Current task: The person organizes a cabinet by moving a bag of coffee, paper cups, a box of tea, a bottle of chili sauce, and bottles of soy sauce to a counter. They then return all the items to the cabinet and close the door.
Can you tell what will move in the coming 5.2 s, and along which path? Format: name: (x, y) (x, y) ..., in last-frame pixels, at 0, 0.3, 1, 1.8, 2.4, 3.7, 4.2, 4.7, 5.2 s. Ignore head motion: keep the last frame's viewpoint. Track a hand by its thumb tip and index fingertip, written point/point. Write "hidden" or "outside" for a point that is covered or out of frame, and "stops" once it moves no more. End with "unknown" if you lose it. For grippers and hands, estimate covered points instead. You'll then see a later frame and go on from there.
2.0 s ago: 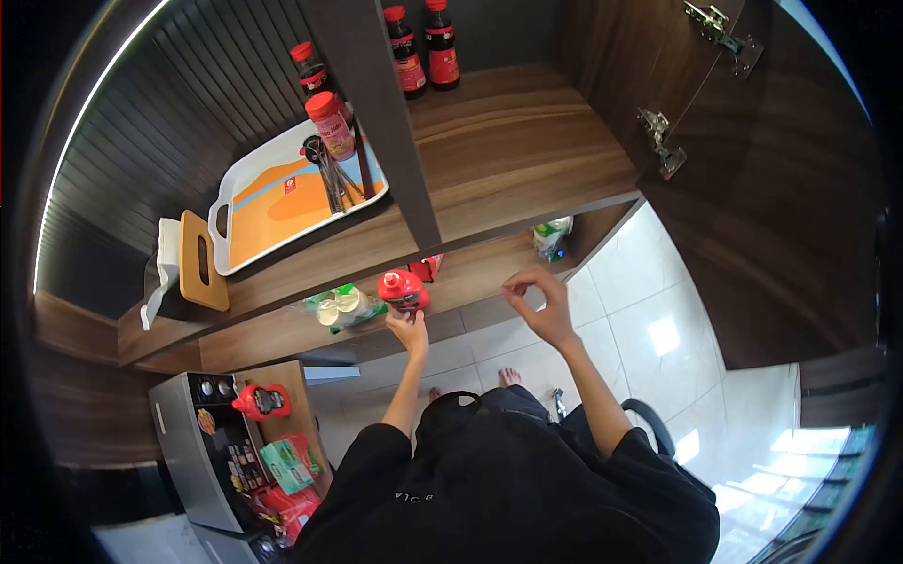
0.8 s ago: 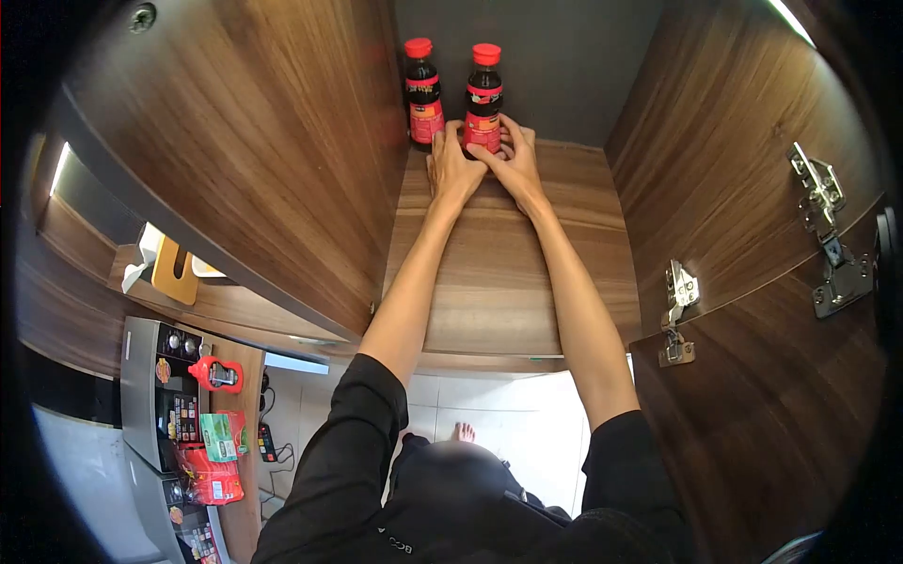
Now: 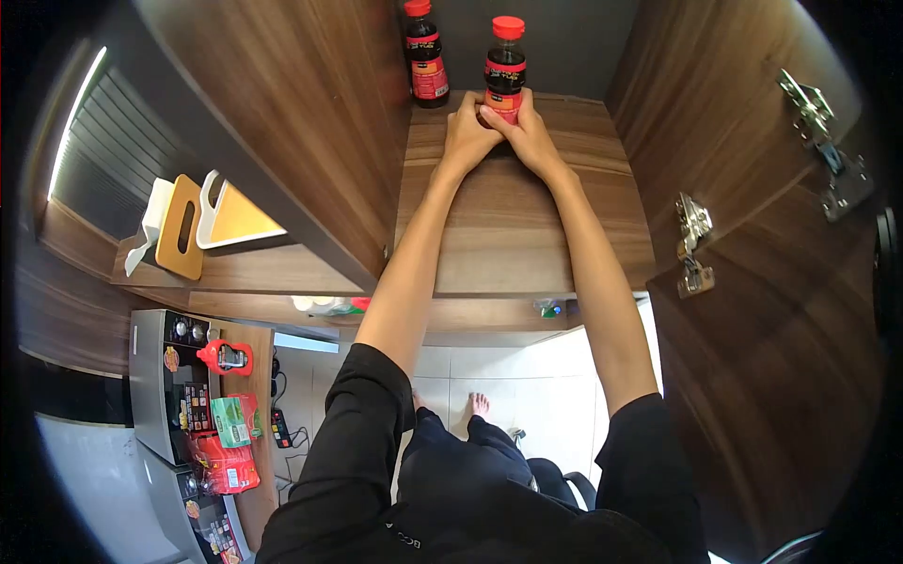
soy sauce bottle with red cap: (504, 76) (517, 162) (511, 342) hidden hidden hidden hidden hidden hidden
soy sauce bottle with red cap: (425, 56) (425, 56) (425, 56) (425, 56) (425, 56) (495, 58) (508, 70) (486, 82) (466, 90)
left hand: (511, 121)/(487, 101) (516, 224)/(498, 185) (502, 392)/(491, 363) (439, 410)/(432, 396) (498, 303)/(495, 271) (514, 117)/(473, 78) (546, 110)/(512, 88) (523, 84)/(501, 83) (502, 94)/(490, 94)
right hand: (483, 107)/(505, 92) (490, 208)/(520, 174) (495, 356)/(509, 341) (507, 284)/(519, 277) (517, 331)/(524, 333) (507, 120)/(515, 83) (494, 128)/(501, 93) (491, 148)/(483, 121) (483, 151)/(482, 123)

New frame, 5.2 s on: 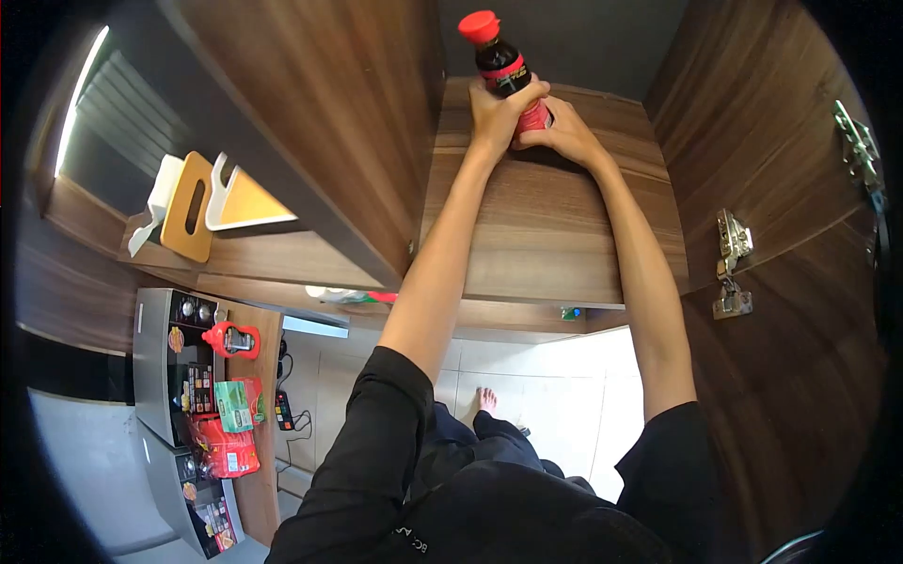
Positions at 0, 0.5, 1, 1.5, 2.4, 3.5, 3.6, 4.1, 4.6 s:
soy sauce bottle with red cap: (506, 76) (522, 216) (510, 358) (489, 302) (482, 303) stops
dark wooden cabinet door: (790, 388) (790, 388) (790, 388) (790, 388) (812, 374) (809, 452) (803, 461) (729, 543) (756, 529)
left hand: (546, 85)/(533, 83) (582, 239)/(543, 213) (538, 371)/(520, 351) (507, 312)/(487, 292) (408, 419)/(403, 416) (355, 437)/(353, 434) (358, 438)/(356, 434) (359, 437)/(358, 433) (370, 441)/(368, 435)
right hand: (519, 144)/(519, 113) (526, 253)/(523, 199) (524, 425)/(526, 394) (662, 471)/(669, 461) (710, 505)/(722, 483) unknown

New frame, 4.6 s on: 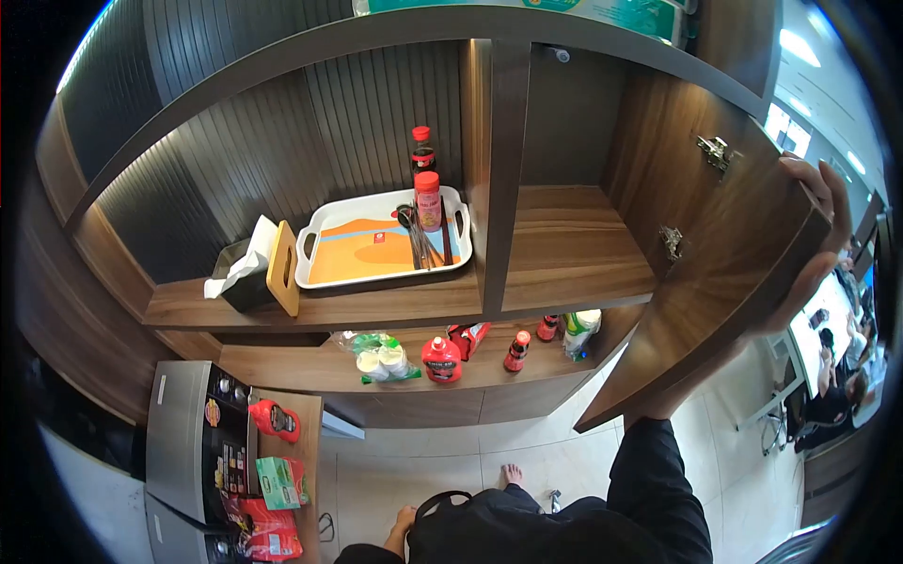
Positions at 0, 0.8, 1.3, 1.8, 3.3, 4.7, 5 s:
dark wooden cabinet door: (720, 275) (675, 230) (638, 210) (618, 188) (578, 158) (575, 168) (571, 176)
left hand: (424, 508)/(419, 506) (482, 485)/(474, 487) (486, 478)/(480, 480) (473, 481)/(468, 484) (459, 479)/(453, 482) (535, 283)/(473, 238) (536, 279)/(473, 235)
right hand: (843, 278)/(803, 160) (728, 241)/(729, 131) (675, 205)/(677, 111) (652, 155)/(663, 84) (590, 103)/(588, 61) (543, 196)/(558, 110) (533, 184)/(550, 106)

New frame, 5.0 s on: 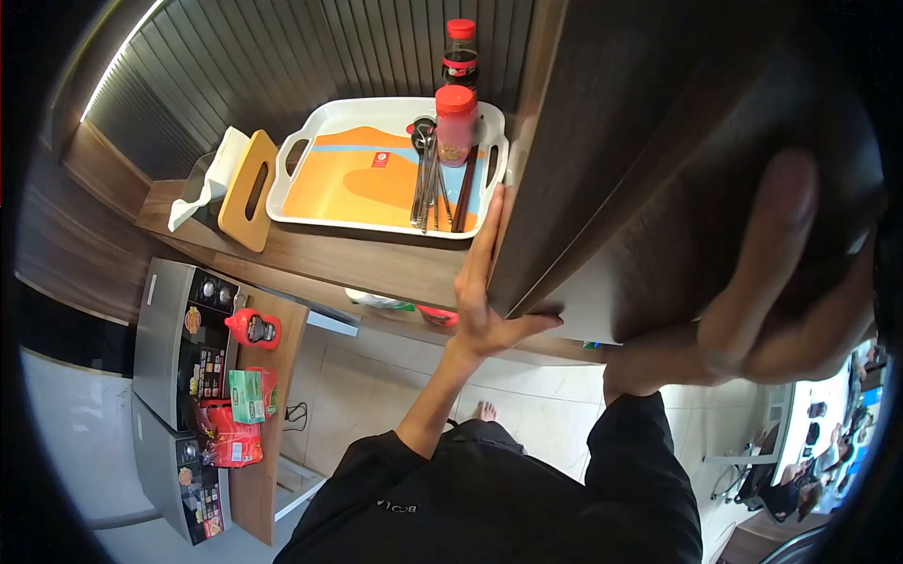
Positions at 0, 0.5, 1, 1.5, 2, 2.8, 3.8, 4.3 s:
dark wooden cabinet door: (698, 226) (689, 221) (693, 209) (728, 226) (756, 209) (654, 351) stops
black office chair with armrests: hidden hidden hidden hidden hidden hidden (548, 548) (553, 520)
left hand: (561, 324)/(495, 213) (561, 326)/(494, 212) (564, 327)/(495, 208) (562, 317)/(490, 203) (546, 330)/(494, 214) (486, 342)/(468, 309) (422, 423)/(418, 420) (433, 532)/(417, 527)
right hand: (623, 256)/(773, 93) (634, 210)/(756, 63) (713, 186)/(827, 85) unknown

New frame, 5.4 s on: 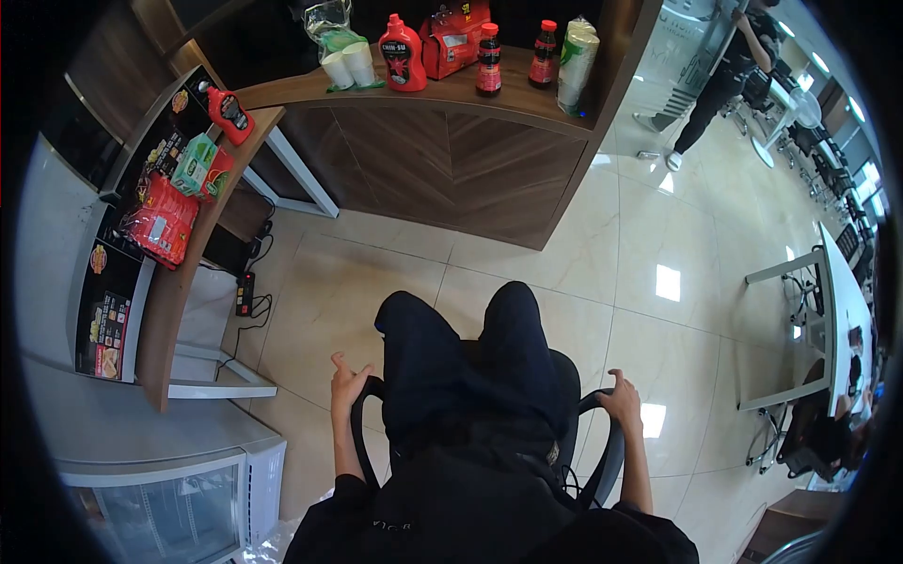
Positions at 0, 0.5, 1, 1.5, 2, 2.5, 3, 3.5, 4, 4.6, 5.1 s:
black office chair with armrests: (487, 423) (489, 426) (483, 424) (489, 457) (496, 451) (490, 458) (481, 453) (475, 460) stops
left hand: (371, 371)/(347, 355) (381, 378)/(383, 363) (376, 381)/(376, 372) (368, 390)/(361, 381) (380, 453)/(368, 433) (375, 458)/(371, 447) (373, 458)/(369, 448) (373, 474)/(365, 464) (378, 493)/(368, 486) (386, 510)/(374, 503) (391, 517)/(379, 511)
right hand: (599, 394)/(613, 374) (593, 372)/(596, 362) (593, 370)/(595, 360) (604, 428)/(612, 409) (599, 400)/(593, 392) (608, 384)/(606, 387) (616, 379)/(615, 381) (600, 360)/(601, 361) (580, 342)/(580, 342) (553, 326)/(555, 327) (541, 322)/(541, 322)

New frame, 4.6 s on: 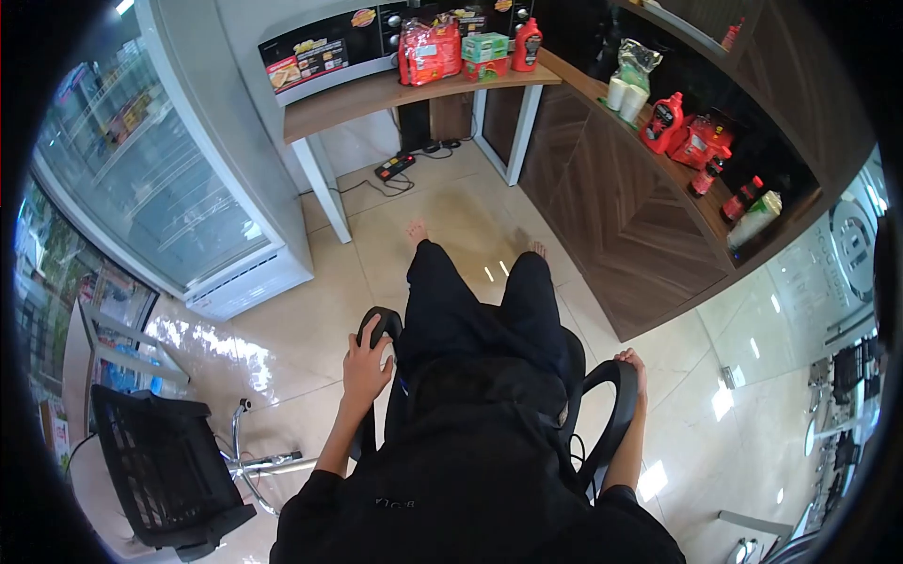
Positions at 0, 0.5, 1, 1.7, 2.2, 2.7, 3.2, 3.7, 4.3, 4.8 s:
black office chair with armrests: (490, 402) (482, 406) (485, 402) (484, 396) (485, 396) (494, 401) (512, 348) (523, 340) (523, 340) hidden
left hand: (389, 360)/(390, 344) (384, 370)/(385, 354) (380, 382)/(377, 367) (378, 397)/(374, 380) (380, 379)/(376, 366) (398, 314)/(388, 307) (414, 290)/(415, 280) (430, 284)/(424, 267) (657, 84)/(651, 82) (760, 58)/(742, 38)
right hand: (628, 356)/(627, 358) (623, 346)/(623, 346) (616, 330)/(616, 332) (606, 320)/(604, 320) (611, 327)/(608, 329) (561, 313)/(562, 313) (577, 333)/(573, 337) (578, 331)/(576, 334) (732, 154)/(736, 150) (786, 92)/(790, 84)

